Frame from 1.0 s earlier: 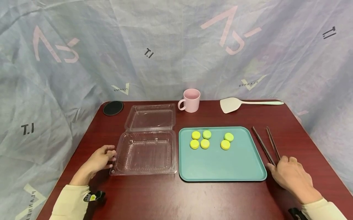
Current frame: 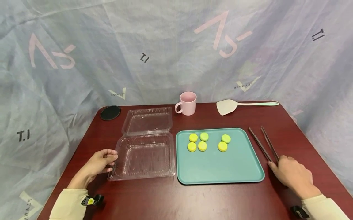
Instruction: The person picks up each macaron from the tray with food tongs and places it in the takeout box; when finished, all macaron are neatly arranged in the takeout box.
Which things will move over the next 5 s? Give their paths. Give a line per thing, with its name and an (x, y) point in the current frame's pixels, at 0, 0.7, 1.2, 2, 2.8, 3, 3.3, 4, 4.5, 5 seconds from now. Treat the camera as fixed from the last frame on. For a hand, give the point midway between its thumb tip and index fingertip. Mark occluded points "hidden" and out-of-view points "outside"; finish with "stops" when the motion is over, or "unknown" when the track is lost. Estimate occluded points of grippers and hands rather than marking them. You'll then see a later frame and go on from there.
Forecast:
metal food tongs: (267, 149) (268, 143) (255, 147) (253, 155) (252, 154) (252, 154) (252, 153) (252, 152) (248, 148) (233, 146)
green macaron: (226, 139) (226, 139) (226, 139) (226, 139) (227, 139) (228, 138) (229, 136) (229, 136) (224, 131) (207, 130)
right hand: (277, 166) (278, 152) (265, 158) (264, 166) (264, 165) (262, 164) (262, 164) (263, 163) (258, 158) (243, 154)

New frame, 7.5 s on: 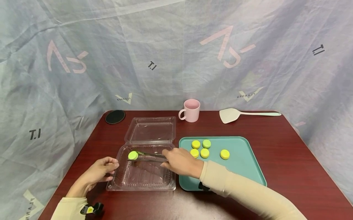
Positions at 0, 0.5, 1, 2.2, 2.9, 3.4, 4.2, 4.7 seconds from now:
metal food tongs: (156, 158) (156, 160) (157, 159) (167, 155) (188, 151) (204, 152) (227, 154) (232, 156)
right hand: (166, 164) (165, 164) (166, 164) (180, 161) (200, 159) (215, 161) (238, 163) (242, 165)

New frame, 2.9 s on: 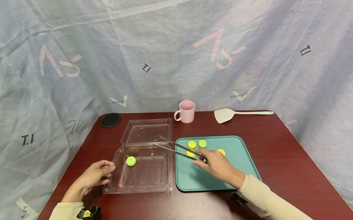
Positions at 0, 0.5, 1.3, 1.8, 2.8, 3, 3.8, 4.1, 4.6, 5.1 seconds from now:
metal food tongs: (184, 152) (199, 152) (222, 153) (227, 155) (227, 155) (226, 155) (218, 150) (211, 150) (201, 152) (188, 157)
green macaron: (202, 144) (202, 144) (202, 144) (202, 144) (202, 144) (202, 144) (194, 137) (186, 137) (174, 140) (160, 147)
right hand: (195, 159) (210, 160) (233, 162) (237, 163) (236, 162) (236, 162) (228, 157) (221, 157) (210, 158) (199, 164)

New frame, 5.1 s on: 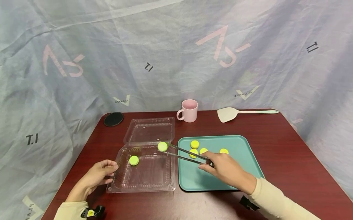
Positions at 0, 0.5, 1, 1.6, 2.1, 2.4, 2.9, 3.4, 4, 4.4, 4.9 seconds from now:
metal food tongs: (191, 156) (180, 162) (167, 169) (157, 175) (153, 178) (150, 179) (151, 178) stops
green macaron: (162, 147) (151, 154) (139, 164) (131, 174) (129, 179) stops
right hand: (201, 164) (192, 170) (183, 175) (174, 180) (170, 183) (166, 183) stops

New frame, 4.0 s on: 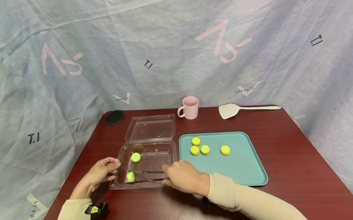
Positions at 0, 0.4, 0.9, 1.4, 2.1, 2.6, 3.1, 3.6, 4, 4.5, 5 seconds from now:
metal food tongs: (153, 176) (152, 175) (153, 175) (159, 168) (175, 159) (187, 155) (198, 154) (208, 155) (215, 157) (223, 159) (229, 162)
right hand: (167, 179) (166, 180) (168, 179) (174, 173) (187, 165) (200, 162) (209, 162) (218, 163) (226, 166) (234, 169) (239, 172)

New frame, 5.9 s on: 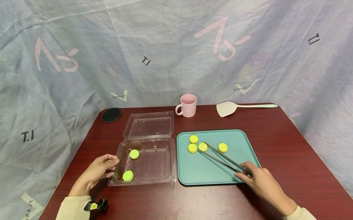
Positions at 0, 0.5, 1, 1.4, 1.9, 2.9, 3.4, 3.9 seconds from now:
metal food tongs: (229, 163) (230, 161) (229, 160) (228, 160) (230, 158) (214, 151) (200, 153) (190, 153)
yellow macaron: (203, 147) (204, 145) (203, 145) (200, 145) (202, 141) (184, 136) (169, 140) (160, 144)
right hand: (238, 171) (240, 171) (239, 170) (239, 170) (240, 167) (225, 161) (212, 160) (202, 162)

